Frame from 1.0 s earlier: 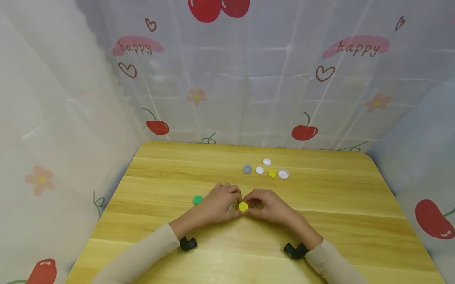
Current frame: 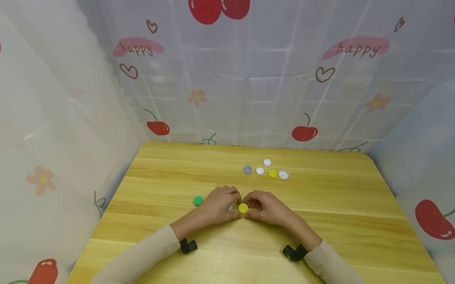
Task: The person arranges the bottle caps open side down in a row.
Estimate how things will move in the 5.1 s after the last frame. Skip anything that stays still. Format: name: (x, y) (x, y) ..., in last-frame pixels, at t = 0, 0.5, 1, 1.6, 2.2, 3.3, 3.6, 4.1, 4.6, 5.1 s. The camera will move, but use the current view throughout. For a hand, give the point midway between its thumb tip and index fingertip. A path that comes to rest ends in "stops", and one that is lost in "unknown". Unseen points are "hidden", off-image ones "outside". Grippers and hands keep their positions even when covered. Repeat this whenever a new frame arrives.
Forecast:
gray-blue bottle cap: (247, 170) (247, 170) (247, 170) (248, 171) (248, 171) (251, 187) (251, 188) (251, 190) stops
left hand: (244, 210) (243, 190) (248, 171) (249, 171) (249, 172) (251, 187) (251, 189) (250, 190) (248, 194) (247, 194)
right hand: (246, 210) (254, 188) (253, 172) (251, 172) (250, 172) (255, 188) (255, 190) (254, 192) (253, 195) (256, 191)

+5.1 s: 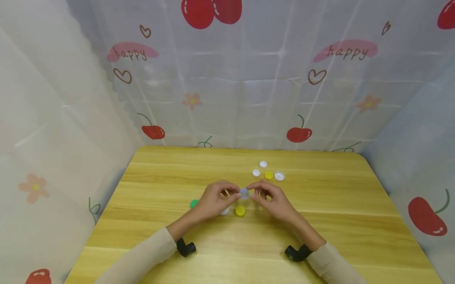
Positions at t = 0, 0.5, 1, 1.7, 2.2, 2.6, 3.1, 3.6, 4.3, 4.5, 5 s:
gray-blue bottle cap: (244, 193) (245, 195) (246, 195) (246, 196) (250, 206) (255, 211) stops
left hand: (243, 196) (245, 197) (245, 197) (246, 198) (250, 208) (256, 213) (256, 212) (254, 193) (256, 175) stops
right hand: (252, 193) (249, 196) (249, 197) (249, 199) (252, 209) (256, 214) (257, 214) (263, 190) (259, 176) stops

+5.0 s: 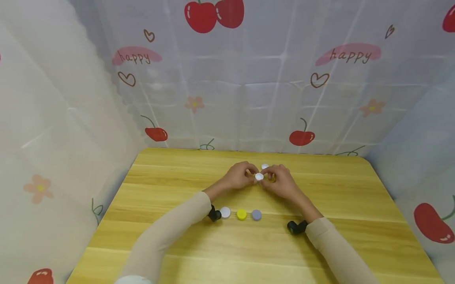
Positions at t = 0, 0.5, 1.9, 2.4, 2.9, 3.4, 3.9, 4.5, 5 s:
white bottle cap with green print: (259, 177) (258, 184) (254, 203) (249, 198) (251, 204) (251, 205) (254, 200) (253, 202) (262, 207)
left hand: (260, 178) (258, 185) (251, 205) (247, 200) (249, 206) (250, 208) (251, 203) (252, 204) (262, 209)
right hand: (262, 179) (262, 187) (258, 206) (261, 200) (257, 207) (258, 208) (256, 204) (255, 205) (265, 209)

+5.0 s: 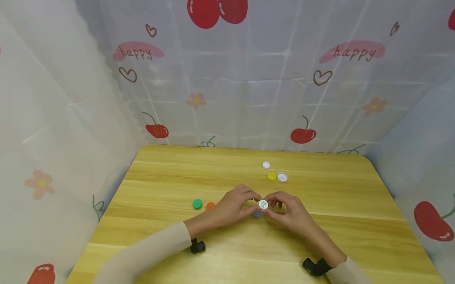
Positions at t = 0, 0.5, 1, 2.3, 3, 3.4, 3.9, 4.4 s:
white bottle cap with green print: (263, 204) (272, 211) stops
yellow bottle cap with print: (272, 176) (272, 176) (272, 176) (273, 176) (271, 179) (270, 181) (268, 196) (266, 196)
left hand: (263, 206) (272, 213) (273, 214) (272, 177) (272, 180) (269, 182) (267, 198) (263, 196)
right hand: (266, 207) (274, 213) (274, 214) (275, 178) (275, 180) (273, 183) (272, 198) (270, 199)

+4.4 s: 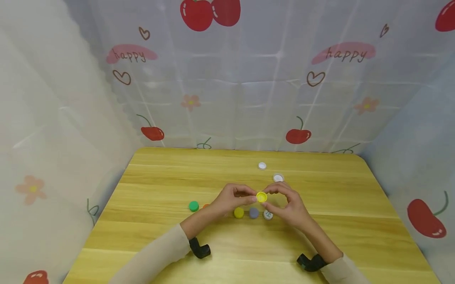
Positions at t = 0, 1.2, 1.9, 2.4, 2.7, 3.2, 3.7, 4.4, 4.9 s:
yellow bottle cap with print: (262, 196) (253, 194) (256, 197) (256, 197) (255, 198) (270, 205) (283, 211) stops
left hand: (259, 197) (251, 194) (253, 199) (254, 199) (254, 200) (270, 206) (283, 212) (281, 215) (278, 187)
right hand: (265, 200) (263, 199) (259, 199) (259, 200) (258, 201) (271, 208) (284, 212) (282, 215) (287, 193)

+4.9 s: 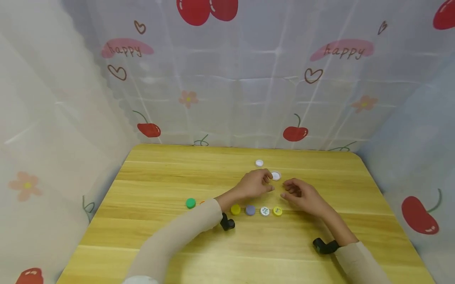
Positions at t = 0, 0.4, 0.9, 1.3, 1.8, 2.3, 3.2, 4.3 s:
large white clear-rimmed cap: (275, 176) (275, 176) (276, 179) (275, 180) (264, 187) (256, 195) (255, 204) (252, 197)
left hand: (275, 184) (273, 177) (275, 179) (274, 181) (263, 188) (255, 197) (251, 205) (247, 199)
right hand: (284, 190) (280, 179) (278, 181) (278, 181) (269, 190) (261, 199) (259, 206) (258, 199)

